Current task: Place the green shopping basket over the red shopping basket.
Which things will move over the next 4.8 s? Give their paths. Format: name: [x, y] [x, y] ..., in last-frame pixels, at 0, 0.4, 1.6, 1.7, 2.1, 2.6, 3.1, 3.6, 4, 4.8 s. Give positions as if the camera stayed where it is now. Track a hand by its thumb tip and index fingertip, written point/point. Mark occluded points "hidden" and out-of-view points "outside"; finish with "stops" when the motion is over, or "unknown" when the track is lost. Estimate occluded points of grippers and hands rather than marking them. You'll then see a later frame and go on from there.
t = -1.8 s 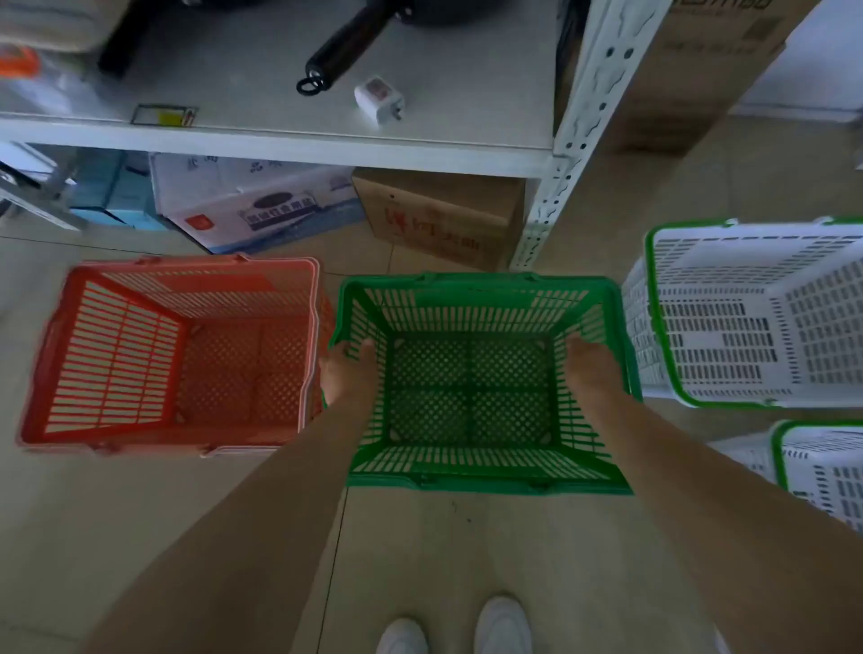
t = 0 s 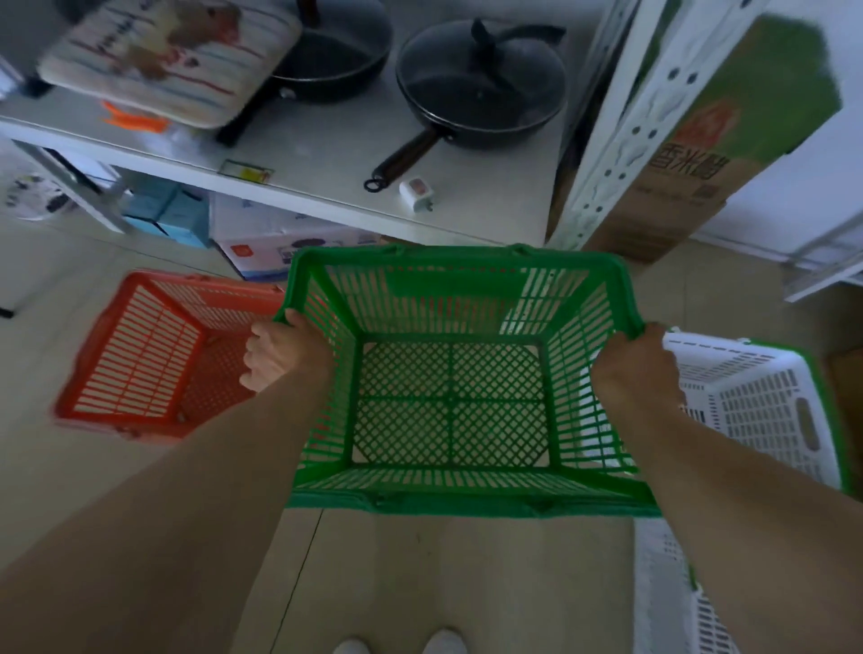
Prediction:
green shopping basket: [458, 384] [372, 362] [186, 332] [189, 331] [221, 362] [235, 370] [248, 379] [318, 391] [384, 398] [441, 409]
red shopping basket: [182, 357] [182, 357] [182, 357] [182, 357] [182, 357] [182, 357] [234, 381] [322, 396] [390, 405] [437, 418]
left hand: [284, 312]/[262, 328] [158, 314]/[139, 348] outside [6, 247]/outside [77, 308]/[56, 303] [101, 327]/[83, 311] [106, 354]/[88, 363] [188, 361]/[172, 365] [270, 358]/[254, 361] [335, 368]/[317, 361]
right hand: [633, 334]/[647, 336] [532, 286]/[547, 293] [294, 293]/[315, 295] [304, 297]/[323, 308] [317, 328]/[327, 342] [319, 342]/[341, 336] [335, 351]/[349, 363] [415, 376]/[424, 390] [491, 395]/[500, 410] [558, 412]/[566, 429]

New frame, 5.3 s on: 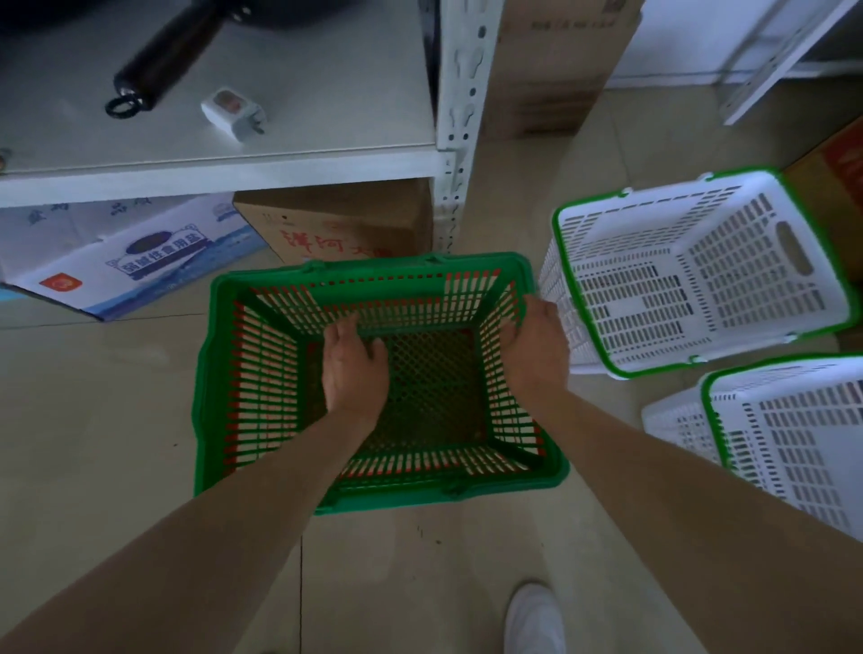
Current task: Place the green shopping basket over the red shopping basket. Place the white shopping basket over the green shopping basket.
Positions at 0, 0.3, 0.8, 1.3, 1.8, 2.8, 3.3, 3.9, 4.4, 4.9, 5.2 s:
white shopping basket with green handles: [775, 445] [775, 445] [775, 445] [775, 445] [775, 445] [752, 494] [752, 492] [786, 516] [844, 502] outside [812, 375]
left hand: [374, 336]/[353, 313] [508, 342]/[502, 328] [735, 450]/[713, 430] [807, 423]/[780, 389] [835, 376]/[806, 347] [815, 374]/[779, 340] [807, 370]/[767, 332] [801, 382]/[756, 342] [815, 355]/[747, 323] [805, 282]/[725, 266] [688, 191]/[606, 213]
right hand: [509, 318]/[520, 305] [581, 332]/[584, 320] [815, 439]/[804, 434] outside outside outside outside outside outside outside outside

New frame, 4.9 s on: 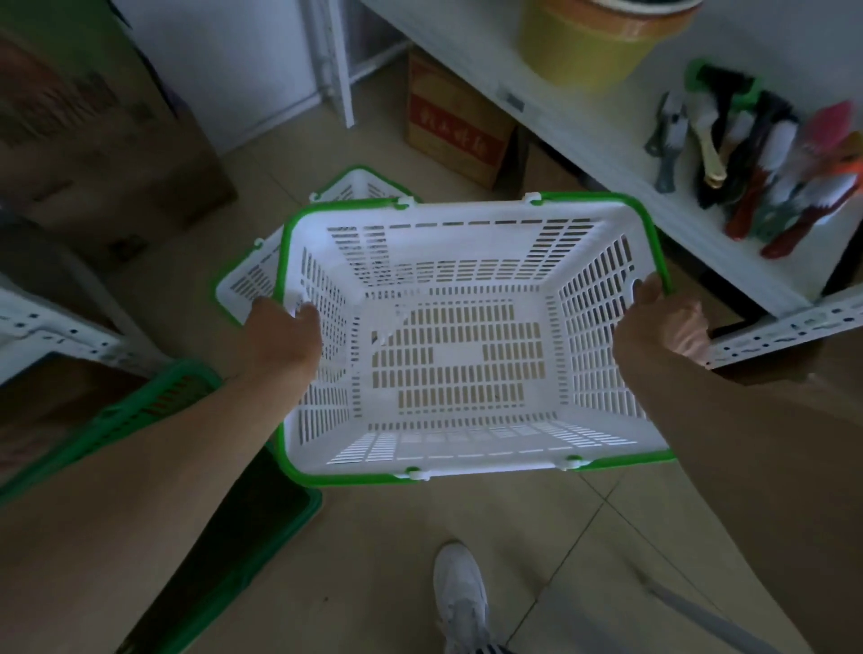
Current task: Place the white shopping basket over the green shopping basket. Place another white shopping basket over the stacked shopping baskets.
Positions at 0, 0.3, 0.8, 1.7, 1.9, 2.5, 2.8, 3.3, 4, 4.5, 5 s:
white shopping basket with green handles: [461, 344] [363, 342] [183, 415] [130, 527] [153, 525] [184, 514] [185, 516] [144, 532] stops
left hand: [304, 297]/[271, 307] [131, 319]/[115, 351] outside outside outside outside outside [81, 501]/[70, 481] [303, 348]/[311, 352] [302, 289]/[326, 308] [255, 276]/[265, 310]
right hand: [666, 271]/[667, 305] [555, 234]/[568, 267] [305, 237]/[358, 250] [163, 383]/[203, 387] [191, 392]/[226, 390] [232, 412]/[249, 409] [231, 421]/[244, 399] [240, 407]/[255, 396] [367, 302]/[373, 312] [377, 255]/[393, 274] [372, 202]/[392, 230]

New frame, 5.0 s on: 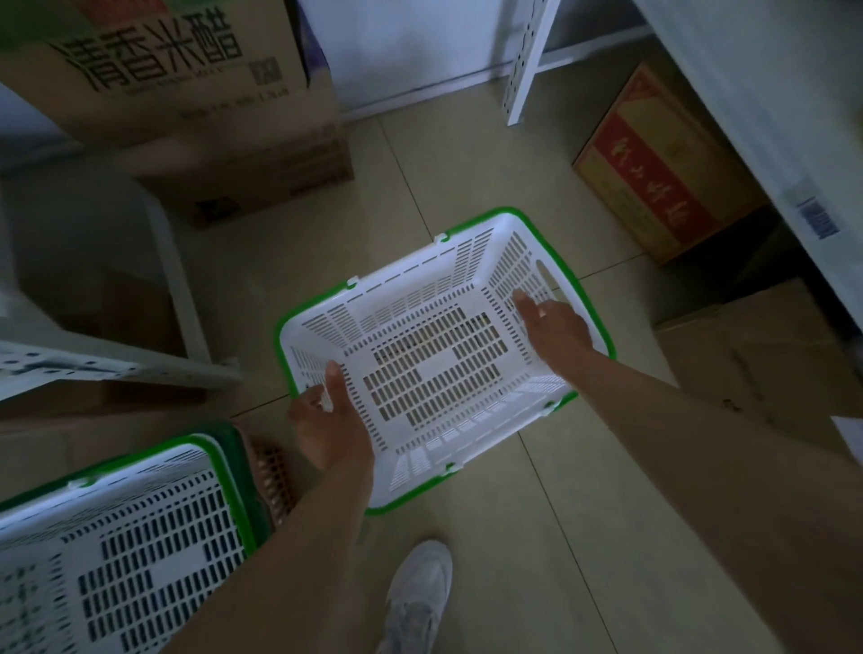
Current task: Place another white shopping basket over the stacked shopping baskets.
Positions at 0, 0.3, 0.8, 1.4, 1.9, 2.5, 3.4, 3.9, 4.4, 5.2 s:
white shopping basket with green handles: [438, 357] [438, 357] [436, 359] [441, 365] [453, 362] [518, 352] [370, 604] outside outside outside
left hand: [329, 360]/[329, 388] [324, 354]/[287, 383] [313, 370]/[297, 397] [318, 369]/[307, 403] [307, 352]/[298, 391] [328, 251]/[311, 312] outside unknown
right hand: [519, 290]/[531, 332] [531, 263]/[557, 272] [524, 262]/[564, 246] [548, 272]/[581, 273] [582, 257]/[615, 260] [752, 279]/[780, 301] outside [303, 630]/[404, 575] outside [158, 550]/[218, 541]

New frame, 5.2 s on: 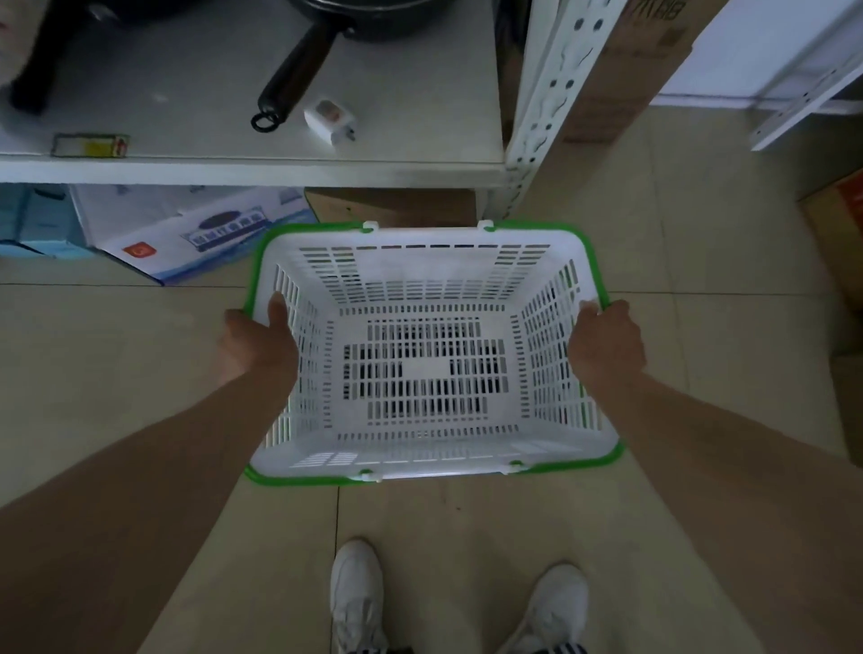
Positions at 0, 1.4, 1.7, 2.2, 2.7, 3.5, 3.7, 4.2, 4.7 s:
green shopping basket: hidden [429, 381] [429, 381] [460, 406] [538, 392] [650, 321] [647, 298] [606, 244] [585, 248]
white shopping basket with green handles: hidden [430, 373] [431, 375] [466, 397] [555, 383] [679, 307] [674, 280] [628, 225] [604, 229]
white shopping basket with green handles: [429, 356] [432, 364] [435, 367] [486, 388] [618, 375] [791, 278] [776, 238] [708, 168] [673, 176]
left hand: [270, 292]/[247, 322] [293, 318]/[293, 368] [295, 322]/[297, 371] [344, 342]/[343, 393] [462, 319]/[456, 373] [649, 188]/[601, 242] [640, 161]/[598, 209] [590, 114]/[548, 161] [566, 129]/[531, 164]
right hand: [598, 300]/[608, 319] [568, 319]/[571, 366] [569, 320]/[574, 364] [623, 341]/[627, 387] [777, 328]/[775, 382] outside outside outside/[818, 178] [799, 125]/[784, 173]

